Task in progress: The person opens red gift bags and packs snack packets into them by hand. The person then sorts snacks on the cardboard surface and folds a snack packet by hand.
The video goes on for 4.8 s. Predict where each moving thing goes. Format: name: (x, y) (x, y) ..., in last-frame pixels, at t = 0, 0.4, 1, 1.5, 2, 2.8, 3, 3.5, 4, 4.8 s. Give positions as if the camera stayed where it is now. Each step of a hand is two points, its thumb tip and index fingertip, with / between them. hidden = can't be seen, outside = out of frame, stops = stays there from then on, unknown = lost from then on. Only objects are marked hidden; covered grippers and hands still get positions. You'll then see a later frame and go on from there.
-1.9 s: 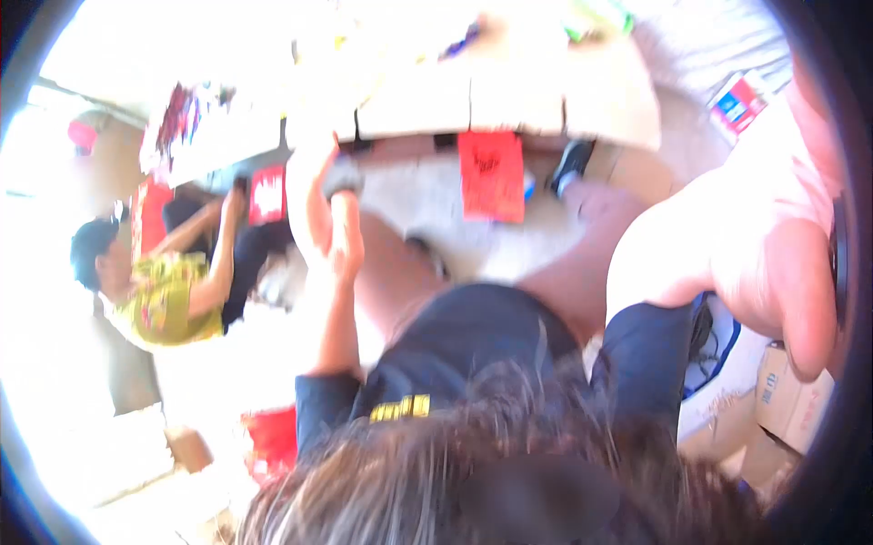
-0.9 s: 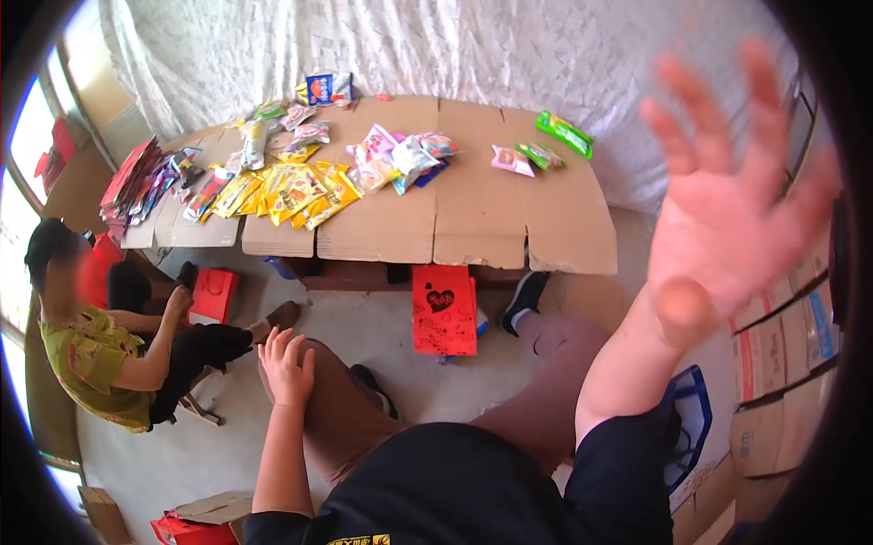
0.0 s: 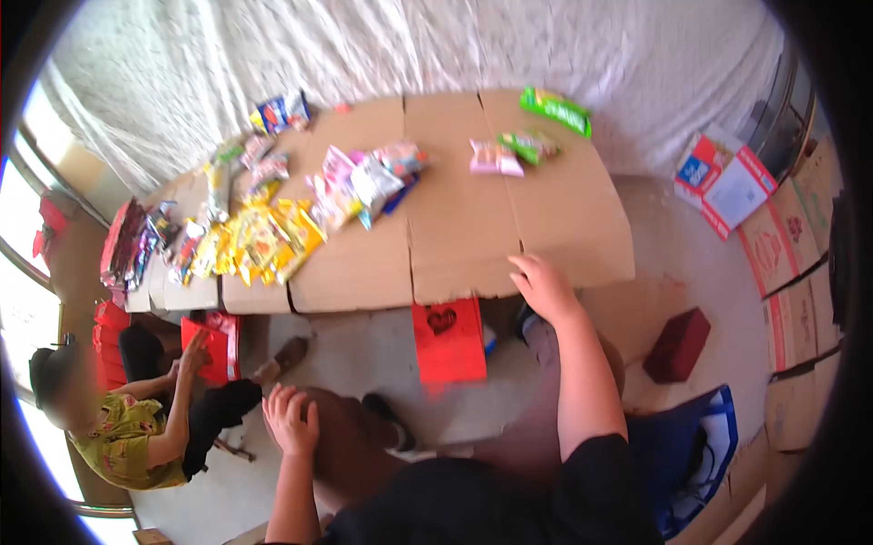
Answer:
red gift bag with heart print: (449, 341) (449, 341) (449, 332) (454, 341) (456, 338) (398, 347) (362, 365) (386, 360) (390, 372) (375, 366)
left hand: (312, 407)/(303, 398) (316, 402)/(307, 392) (300, 403)/(290, 393) (300, 400)/(292, 392) (300, 403)/(292, 395) (293, 427)/(288, 417) (267, 421)/(281, 411) (294, 456)/(297, 450) (305, 459)/(305, 456) (275, 439)/(234, 410)
right hand: (517, 280)/(515, 265) (507, 302)/(504, 303) (466, 336)/(463, 334) (467, 361)/(458, 331) (468, 349)/(462, 337) (419, 398)/(405, 385) (401, 453)/(380, 440) (380, 495)/(390, 444) (366, 508)/(358, 491) (409, 499)/(400, 486)

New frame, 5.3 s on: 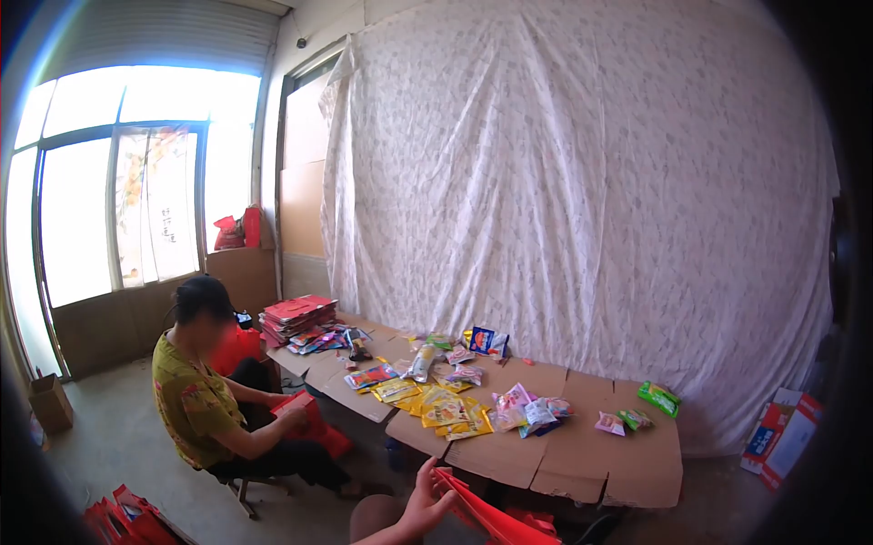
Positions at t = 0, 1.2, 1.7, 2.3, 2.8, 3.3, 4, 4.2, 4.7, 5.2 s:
red gift bag with heart print: (494, 520) (534, 522) (519, 535) (523, 543) outside (516, 542) (508, 538) (508, 540) (501, 528) (470, 505)
left hand: (456, 491)/(432, 459) (480, 516)/(469, 480) (446, 492)/(473, 480) (459, 503)/(479, 480) (459, 504)/(480, 484) (452, 502)/(472, 482) (440, 497)/(459, 481) (433, 494)/(453, 479) (408, 483)/(431, 476) (392, 480)/(413, 474)
right hand: (533, 519)/(499, 537) (573, 517)/(541, 522) (588, 531)/(561, 532) (599, 541)/(577, 542) (600, 536)/(582, 535) (599, 528)/(586, 523) (586, 516)/(578, 509) (584, 517)/(578, 510) (588, 524)/(585, 515) (531, 540)/(525, 531)

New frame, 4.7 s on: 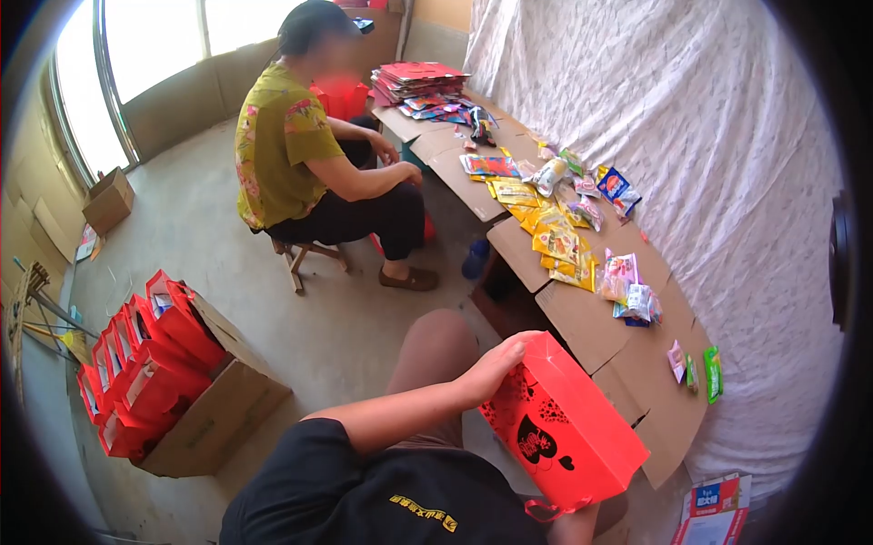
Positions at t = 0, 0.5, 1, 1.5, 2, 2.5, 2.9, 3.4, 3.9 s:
red gift bag with heart print: (559, 424) (561, 391) (565, 400) (571, 417) (570, 438) (576, 439) (582, 457) (564, 456) (560, 445)
left hand: (524, 342)/(542, 336) (497, 322)/(518, 320) (501, 331)/(521, 331) (540, 409)/(564, 375) (533, 438)/(544, 434) (535, 436)/(541, 431) (542, 449)/(547, 446) (536, 446)/(542, 443) (535, 437)/(541, 434)
right hand: (610, 458)/(611, 445) (584, 462)/(582, 446) (606, 445)/(602, 442) (582, 447)/(579, 445) (568, 466)/(565, 462) (575, 464)/(583, 454) (612, 467)/(625, 456) (575, 479)/(591, 459) (573, 469)/(589, 450)

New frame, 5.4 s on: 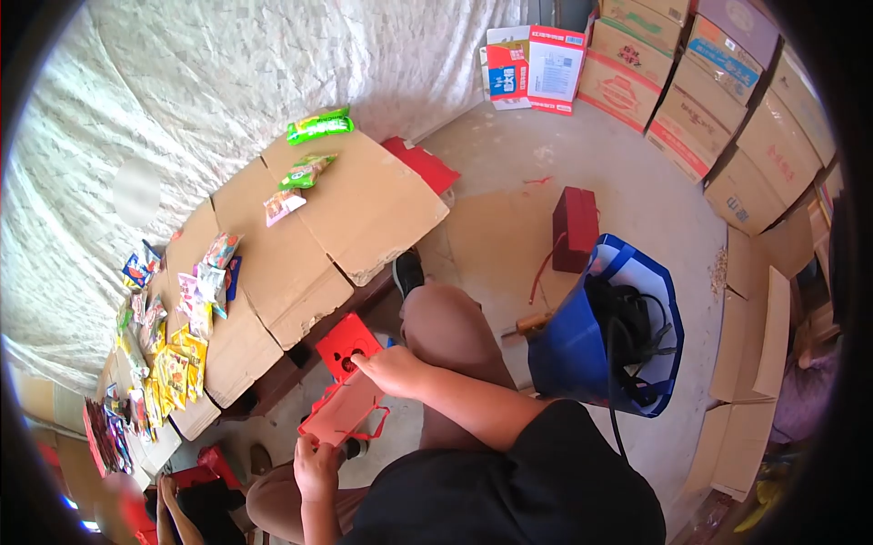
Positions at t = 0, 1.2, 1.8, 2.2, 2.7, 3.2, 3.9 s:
red gift bag with heart print: (342, 409) (297, 399) (296, 391) (292, 394) (298, 395) (295, 402) (278, 429)
left hand: (337, 452)/(330, 451) (279, 424)/(281, 422) (286, 411)/(292, 406) (283, 411)/(287, 404) (291, 416)/(295, 411) (287, 417)/(276, 404) (277, 429)/(262, 410)
right hand: (377, 371)/(363, 359) (340, 374)/(319, 349) (329, 381)/(320, 364) (325, 389)/(321, 370) (326, 381)/(327, 363) (323, 386)/(326, 366) (305, 386)/(285, 361)

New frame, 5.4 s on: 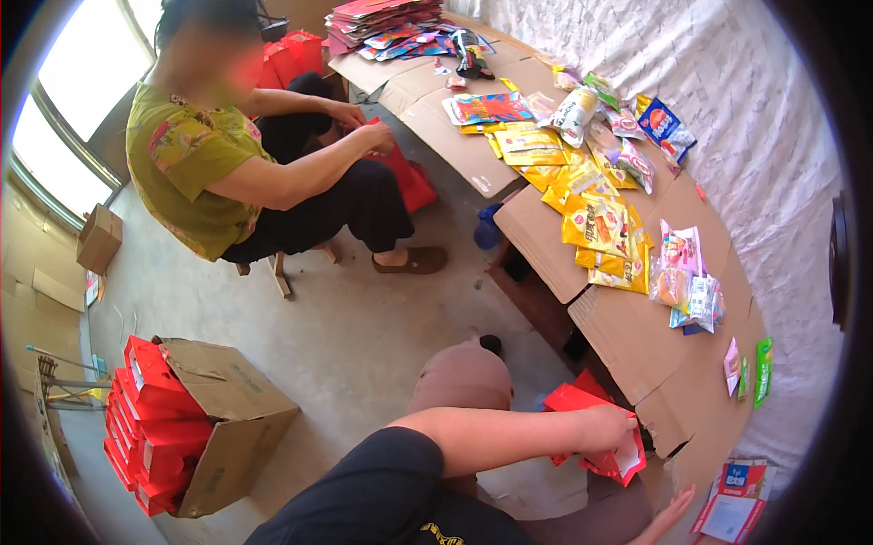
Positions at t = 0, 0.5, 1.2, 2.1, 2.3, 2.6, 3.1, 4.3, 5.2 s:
left hand: (606, 456)/(615, 430) (614, 464)/(613, 447) (598, 452)/(617, 428) (596, 451)/(601, 434) (598, 450)/(596, 434) (597, 451)/(603, 428) (599, 447)/(597, 434) (597, 447)/(605, 428) (596, 448)/(612, 425)
right hand: (682, 497)/(686, 490) (682, 495)/(685, 487) (682, 500)/(677, 497) (681, 481)/(681, 476) (682, 479)/(681, 475) (682, 475)/(680, 470) (679, 470)/(679, 463) (676, 471)/(677, 464) unknown

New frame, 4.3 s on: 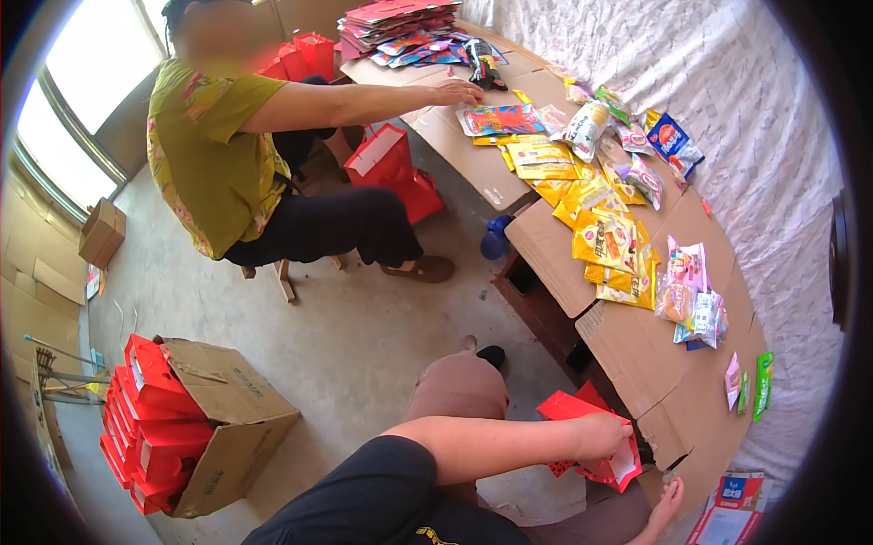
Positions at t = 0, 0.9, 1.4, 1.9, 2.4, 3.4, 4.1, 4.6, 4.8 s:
red gift bag with heart print: (596, 444) (597, 446) (596, 447) (597, 448) (614, 454) (634, 463) (635, 452) stops
small green snack packet: (743, 391) (743, 391) (743, 391) (743, 391) (743, 391) (743, 391) (745, 392) (748, 383) (716, 403)
left hand: (600, 460)/(608, 441) (599, 461)/(616, 439) (601, 460)/(616, 440) (601, 461)/(615, 442) (599, 458)/(600, 457) (611, 460)/(611, 459) (616, 453)/(615, 451) (617, 451)/(614, 451) (610, 444)/(609, 444)

